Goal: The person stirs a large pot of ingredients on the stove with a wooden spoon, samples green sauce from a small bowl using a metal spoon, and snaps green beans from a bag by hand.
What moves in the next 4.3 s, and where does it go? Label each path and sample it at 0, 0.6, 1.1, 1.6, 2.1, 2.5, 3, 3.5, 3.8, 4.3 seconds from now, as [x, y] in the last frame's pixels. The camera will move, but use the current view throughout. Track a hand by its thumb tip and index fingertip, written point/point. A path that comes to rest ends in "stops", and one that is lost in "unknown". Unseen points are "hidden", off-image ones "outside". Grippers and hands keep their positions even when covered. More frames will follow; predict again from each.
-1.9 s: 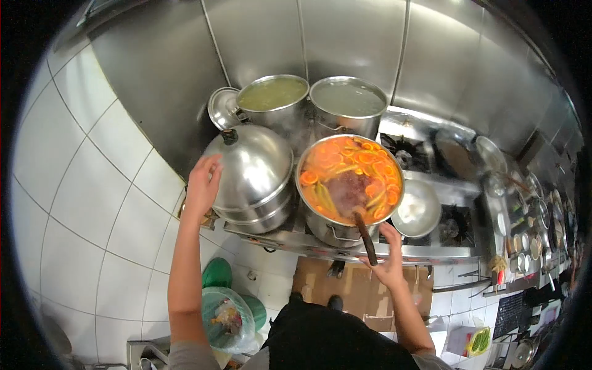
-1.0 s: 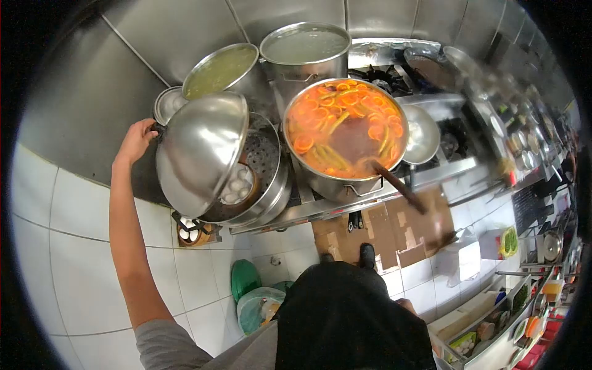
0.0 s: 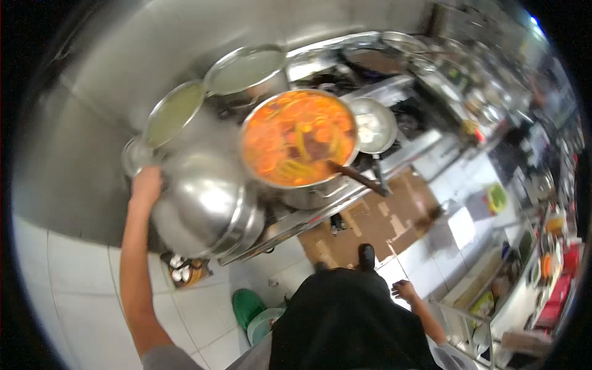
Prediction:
domed steel steamer lid: [194, 202] [277, 191] [277, 191] hidden hidden hidden hidden hidden hidden hidden
left hand: [157, 183]/[156, 177] [406, 268]/[406, 249] [393, 249]/[387, 251] [422, 233]/[415, 230] [427, 217]/[421, 215] [439, 209]/[434, 208] [455, 272]/[456, 264] [447, 364]/[449, 354] outside unknown
right hand: [392, 284]/[392, 286] [410, 278]/[409, 279] [430, 301]/[426, 305] [425, 297]/[420, 300] [443, 277]/[438, 279] [427, 288]/[419, 290] [433, 322]/[427, 322] [433, 355]/[430, 352] outside/[400, 369] outside

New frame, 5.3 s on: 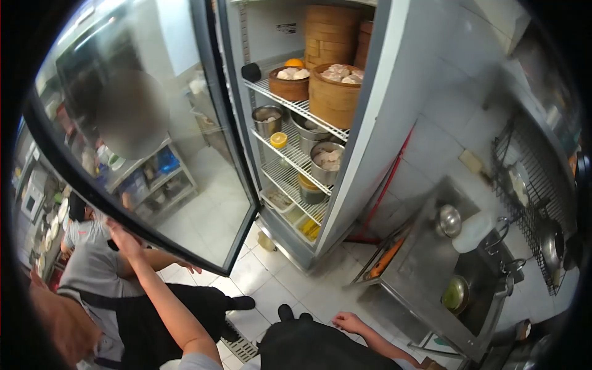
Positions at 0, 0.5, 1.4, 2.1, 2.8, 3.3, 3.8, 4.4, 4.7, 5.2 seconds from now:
glass refrigerator door: [153, 134] [223, 150] [158, 133] stops
left hand: [107, 220]/[115, 203] [258, 220]/[211, 197] [212, 209]/[207, 211] [164, 178]/[162, 181] [141, 154]/[137, 157] [142, 158]/[138, 159] [143, 157]/[138, 157] [125, 130]/[122, 132] [126, 137]/[121, 141] [127, 137]/[122, 143]
right hand: [332, 320]/[333, 321] [278, 295]/[276, 294] [294, 243]/[296, 245] [225, 174]/[228, 176] [223, 144]/[230, 141] [216, 130]/[217, 130] [129, 81]/[128, 82] [118, 103]/[118, 103] [129, 124]/[129, 124] [130, 144]/[131, 146]

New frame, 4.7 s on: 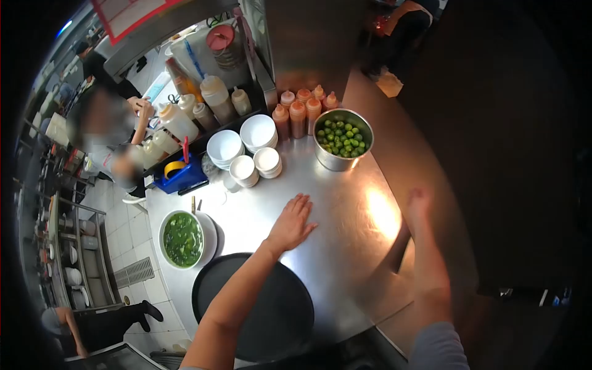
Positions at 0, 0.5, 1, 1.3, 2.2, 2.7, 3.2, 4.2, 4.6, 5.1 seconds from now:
metal spoon: hidden hidden hidden hidden [440, 153] [181, 254] [137, 351] [176, 291] [143, 274] [97, 318]
left hand: [314, 226]/[309, 205] [324, 224]/[316, 200] [324, 224]/[317, 198] [323, 222]/[316, 196] [319, 224]/[312, 197] [187, 316]/[198, 314] [126, 347]/[133, 345] [127, 336]/[133, 338] [139, 352]/[144, 357] [141, 356]/[146, 359]
right hand: [414, 187]/[415, 186] [368, 185]/[365, 186] [368, 182]/[364, 183] [369, 181]/[365, 184] [435, 172]/[431, 170] [200, 284]/[198, 289] [146, 356]/[149, 357] [183, 302]/[185, 299] [148, 282]/[151, 281] [100, 316]/[101, 319]

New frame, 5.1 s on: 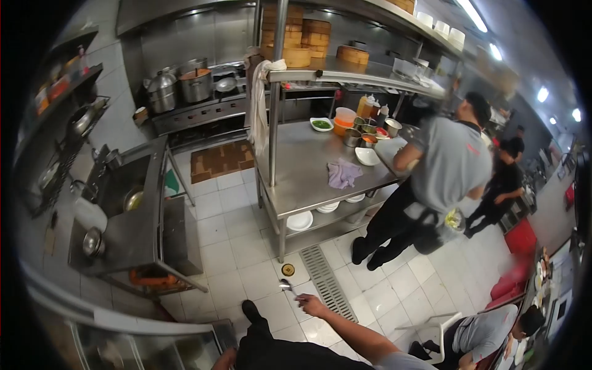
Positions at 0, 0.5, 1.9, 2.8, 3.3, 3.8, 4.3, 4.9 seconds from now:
metal spoon: [290, 289] [241, 256] [232, 138] [234, 145] [225, 160] [223, 162] [220, 165] [220, 165]
left hand: [240, 352]/[236, 357] [203, 213]/[205, 216] [173, 62]/[179, 64] [207, 144]/[203, 148] [209, 147]/[203, 148] [193, 128]/[194, 130] [190, 120]/[192, 121] [188, 120]/[190, 120]
right hand: [301, 305]/[294, 301] [247, 268]/[243, 271] [230, 142]/[229, 145] [229, 146]/[228, 146] [221, 160]/[219, 160] [220, 161]/[218, 161] [216, 164]/[215, 164] [216, 164]/[215, 165]

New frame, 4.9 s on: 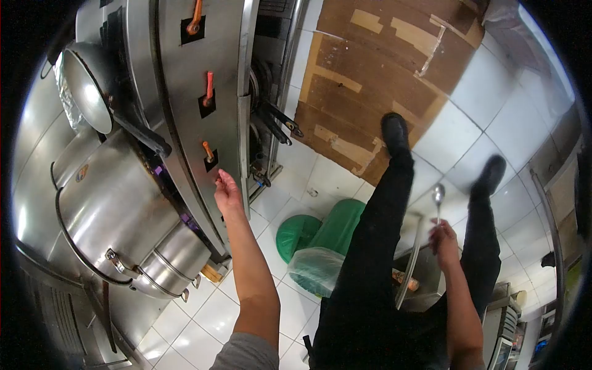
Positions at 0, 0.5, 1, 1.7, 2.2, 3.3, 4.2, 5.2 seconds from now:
metal spoon: [438, 203] [438, 202] [438, 202] [438, 202] [466, 221] hidden hidden hidden
orange-red stove valve handle: [219, 179] [219, 180] [219, 180] [219, 180] [214, 191] hidden hidden hidden
left hand: [215, 182]/[217, 177] [216, 183]/[216, 176] [216, 183]/[217, 177] [216, 182]/[216, 176] [380, 243]/[371, 237] [426, 240]/[417, 231] unknown
right hand: [437, 226]/[432, 221] [438, 225]/[431, 222] [438, 225]/[431, 222] [438, 225]/[431, 222] [461, 242]/[455, 241] unknown

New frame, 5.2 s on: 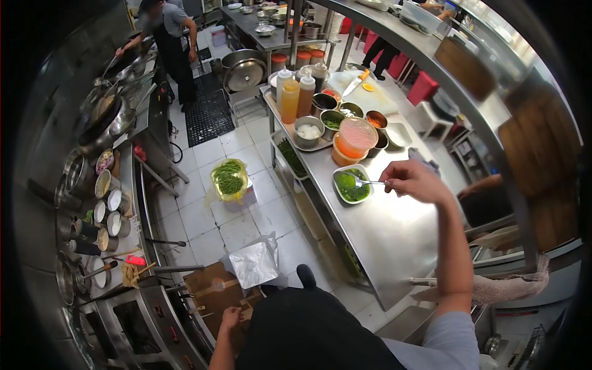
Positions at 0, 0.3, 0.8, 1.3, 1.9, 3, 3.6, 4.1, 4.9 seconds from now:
metal spoon: [367, 182] [339, 246] [352, 237] [361, 230] [365, 191] [367, 200] stops
left hand: [240, 308]/[240, 310] [239, 323]/[240, 327] [246, 316]/[247, 320] [253, 310]/[255, 315] [227, 318]/[229, 322] [283, 236]/[276, 256] [235, 210]/[234, 216] [239, 222]/[236, 225] [312, 187]/[316, 187]
right hand: [390, 185]/[384, 184] [397, 208]/[385, 201] [456, 214]/[437, 212] [405, 197]/[398, 191] [377, 199]/[376, 197] [271, 212]/[271, 213] [248, 205]/[248, 204] [248, 208]/[249, 206] [366, 227]/[368, 225]

